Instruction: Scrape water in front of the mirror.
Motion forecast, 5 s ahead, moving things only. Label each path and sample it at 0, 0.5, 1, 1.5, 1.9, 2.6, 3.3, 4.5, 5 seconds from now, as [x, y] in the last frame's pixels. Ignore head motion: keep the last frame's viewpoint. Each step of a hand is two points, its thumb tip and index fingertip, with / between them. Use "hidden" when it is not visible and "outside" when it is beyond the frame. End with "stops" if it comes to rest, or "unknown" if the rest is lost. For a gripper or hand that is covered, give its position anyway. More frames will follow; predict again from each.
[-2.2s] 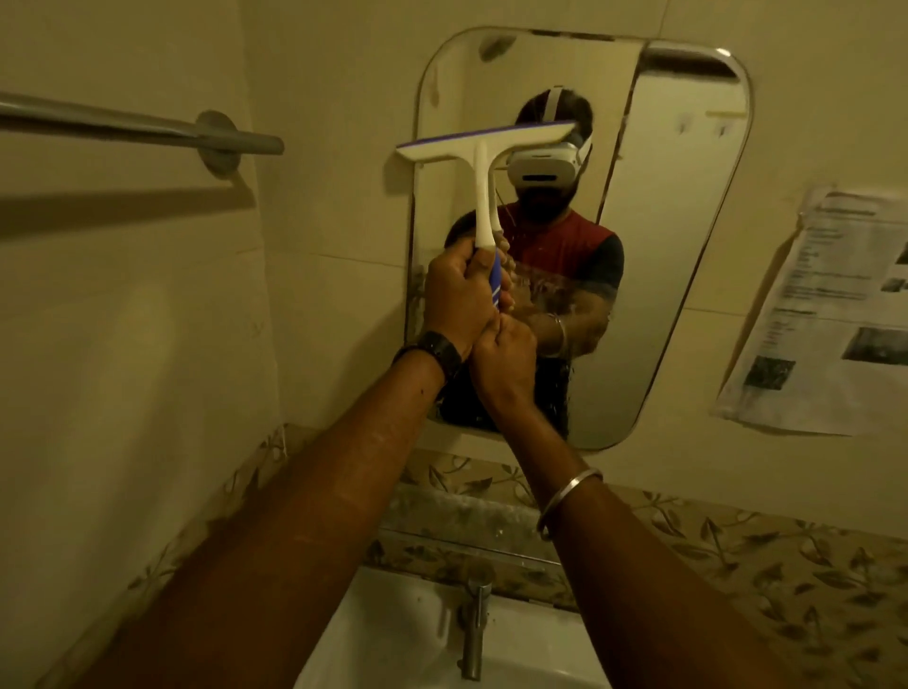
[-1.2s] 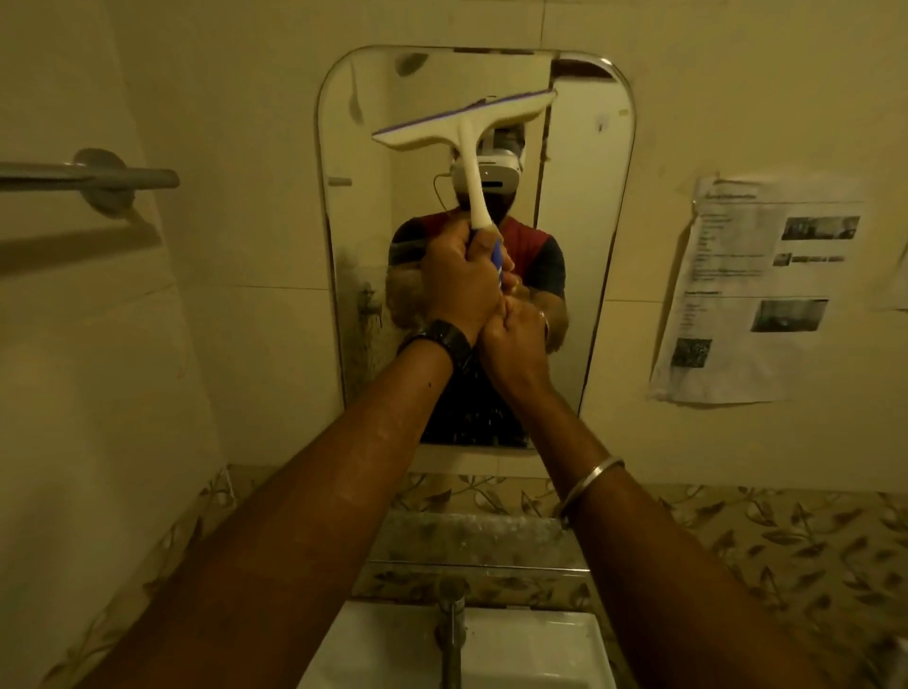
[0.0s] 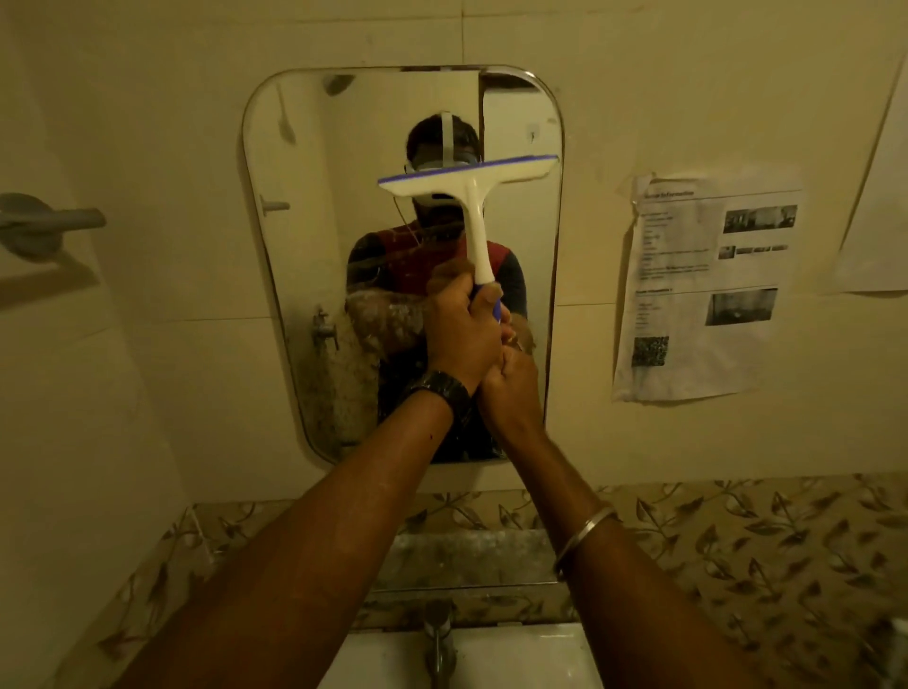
white and blue squeegee: [477, 234] [485, 190] [483, 239] [498, 242] [485, 169] [497, 186] [392, 290] [339, 277] [352, 310]
left hand: [496, 281]/[494, 287] [501, 241]/[503, 251] [505, 284]/[496, 290] [514, 289]/[512, 301] [496, 220]/[493, 229] [492, 239]/[492, 257] [389, 340]/[402, 351] [348, 325]/[369, 333] [364, 359]/[382, 367]
right hand: [482, 353]/[473, 374] [507, 308]/[485, 331] [484, 357]/[473, 378] [500, 359]/[478, 379] [483, 297]/[469, 315] [472, 323]/[457, 337] [375, 403]/[361, 427] [372, 388]/[356, 419] [374, 417]/[370, 447]

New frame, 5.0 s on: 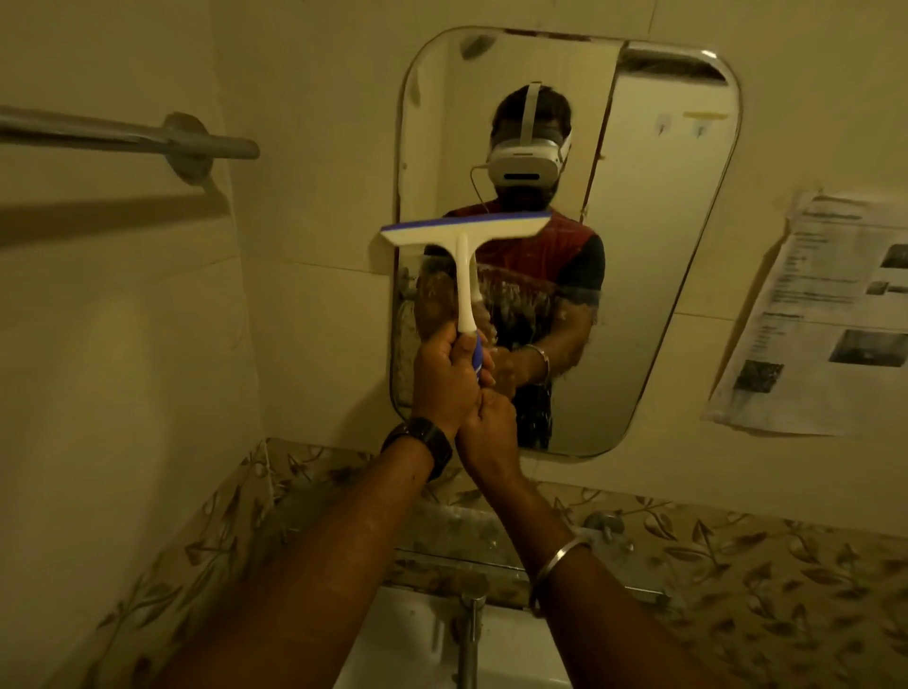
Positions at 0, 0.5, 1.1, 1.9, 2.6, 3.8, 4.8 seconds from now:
white and blue squeegee: [464, 281] [469, 266] [477, 353] [554, 272] [595, 186] [622, 287] [603, 348]
left hand: [469, 332]/[484, 343] [470, 320]/[488, 328] [484, 400]/[495, 407] [553, 326]/[557, 339] [602, 247]/[606, 255] [617, 338]/[614, 350] [582, 394]/[582, 405]
right hand: [463, 390]/[457, 418] [477, 381]/[464, 407] [479, 448]/[468, 473] [528, 386]/[514, 406] [587, 318]/[571, 344] [575, 398]/[561, 419] [538, 442]/[529, 456]

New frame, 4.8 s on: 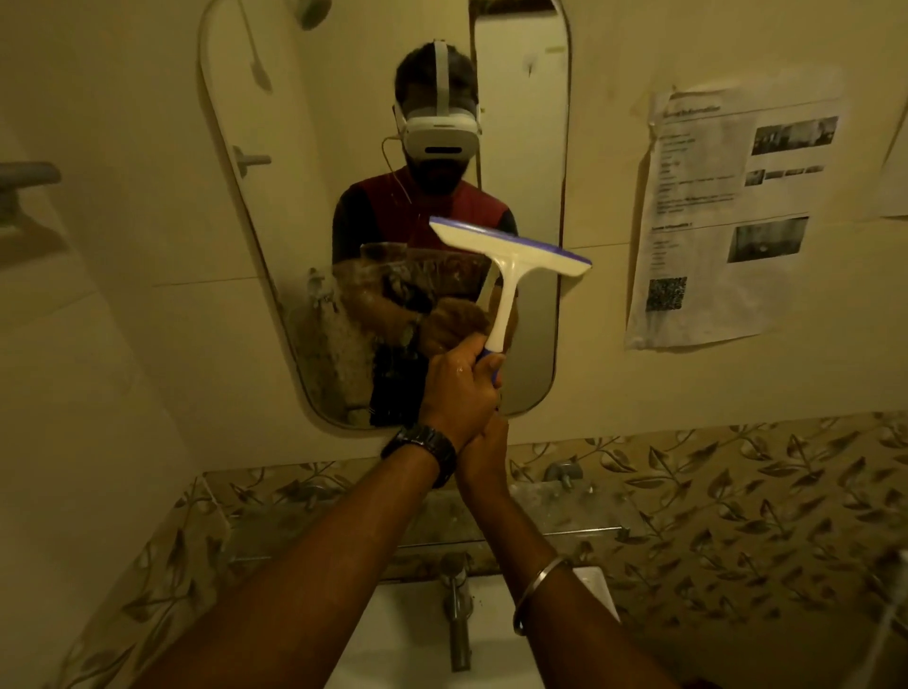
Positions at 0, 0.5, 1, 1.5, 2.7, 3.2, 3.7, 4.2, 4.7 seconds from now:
white and blue squeegee: [506, 301] [507, 300] [445, 269] [422, 298] [327, 282] [373, 377] [342, 343] [363, 348] [409, 289]
left hand: [494, 353]/[497, 364] [493, 354]/[500, 365] [441, 323]/[450, 331] [420, 352]/[437, 348] [333, 329]/[361, 336] [382, 416]/[404, 426] [366, 381]/[389, 386] [380, 391]/[405, 398] [414, 332]/[433, 348]
right hand: [468, 410]/[457, 427] [465, 418]/[448, 428] [430, 386]/[415, 397] [425, 417]/[412, 434] [367, 392]/[358, 417] [412, 473]/[401, 492] [395, 427]/[397, 453] [409, 440]/[402, 463] [417, 402]/[410, 423]

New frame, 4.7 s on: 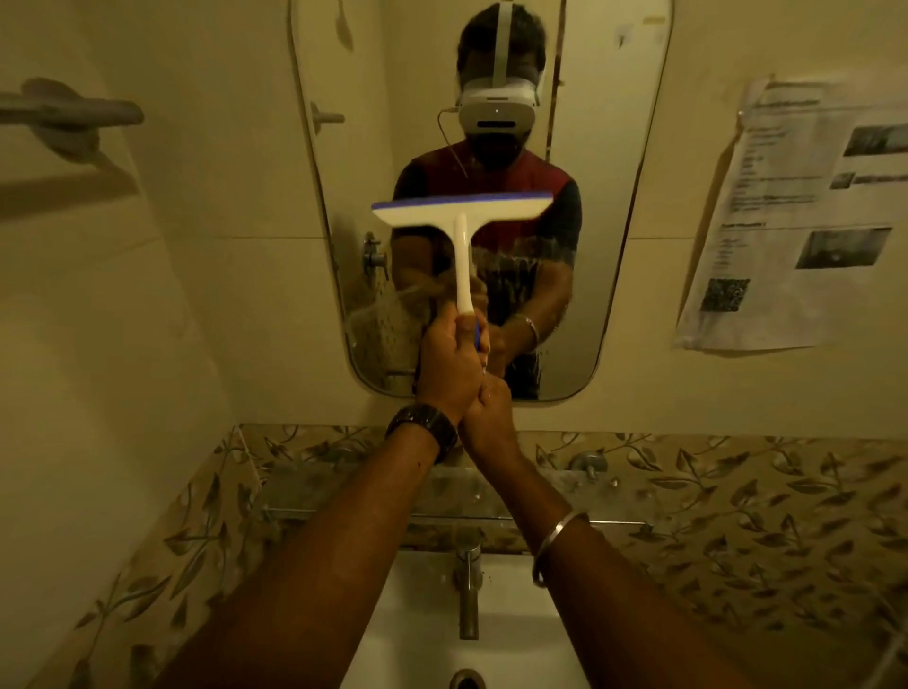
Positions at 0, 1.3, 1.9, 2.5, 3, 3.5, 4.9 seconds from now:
white and blue squeegee: [463, 264] [534, 318] [528, 349] [491, 270] [461, 358] [423, 311] [390, 360]
left hand: [465, 308]/[481, 326] [525, 364]/[532, 382] [504, 392]/[506, 405] [487, 316]/[502, 334] [466, 397]/[486, 414] [437, 351]/[461, 366] [418, 384]/[447, 390]
right hand: [457, 378]/[449, 397] [497, 427]/[480, 428] [460, 437]/[449, 446] [468, 384]/[450, 395] [469, 459]/[454, 475] [460, 408]/[451, 435] [464, 422]/[483, 448]

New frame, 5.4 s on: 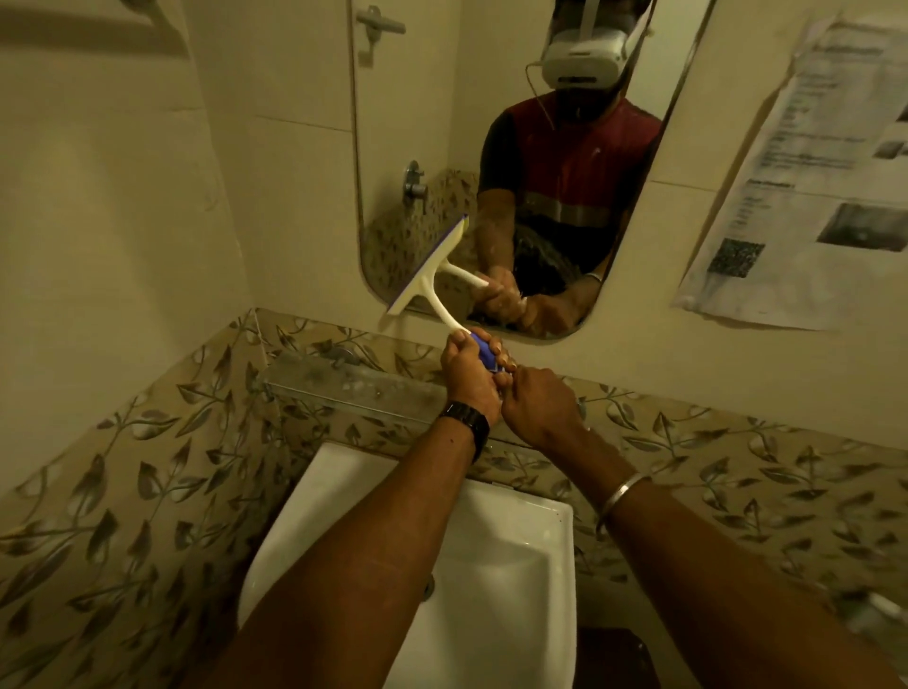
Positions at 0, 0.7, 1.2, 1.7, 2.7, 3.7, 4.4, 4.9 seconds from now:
white and blue squeegee: [436, 303] [462, 304] [458, 233] [511, 287] [550, 237] [469, 272] [400, 270] [455, 316]
left hand: [468, 333]/[488, 341] [490, 337]/[514, 347] [482, 266]/[507, 280] [531, 320]/[556, 335] [557, 276]/[577, 299] [493, 298]/[520, 313] [427, 290]/[457, 305] [483, 340]/[511, 352]
right hand: [501, 373]/[514, 394] [521, 379]/[527, 405] [511, 322]/[513, 351] [557, 373]/[551, 400] [562, 337]/[548, 368] [527, 347]/[536, 374] [470, 337]/[488, 364] [522, 383]/[541, 410]

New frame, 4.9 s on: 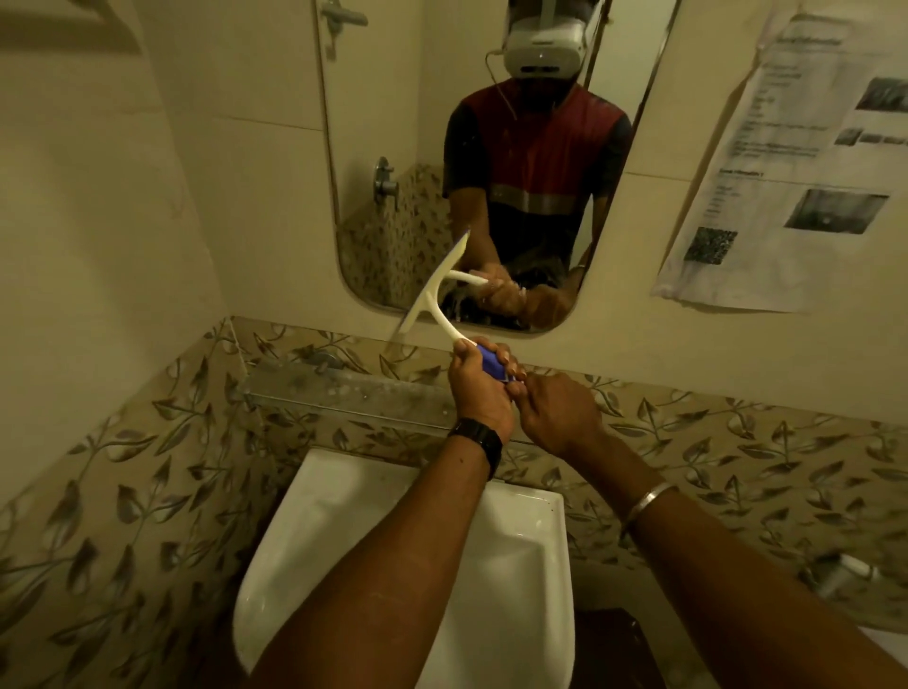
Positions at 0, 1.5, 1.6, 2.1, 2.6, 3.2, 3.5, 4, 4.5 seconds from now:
white and blue squeegee: [438, 315] [517, 335] [515, 328] [520, 316] [488, 294] [554, 317] [549, 318] [581, 357] [575, 314]
left hand: [468, 338]/[496, 349] [551, 360]/[577, 374] [549, 351]/[578, 367] [535, 349]/[561, 365] [518, 316]/[548, 329] [585, 342]/[614, 359] [583, 344]/[609, 357] [604, 384]/[632, 402] [590, 350]/[616, 376]
right hand: [509, 379]/[529, 403] [588, 397]/[605, 424] [586, 393]/[599, 419] [560, 395]/[560, 427] [558, 359]/[573, 382] [624, 389]/[629, 413] [614, 386]/[617, 406] [637, 431]/[633, 459] [615, 411]/[597, 440]

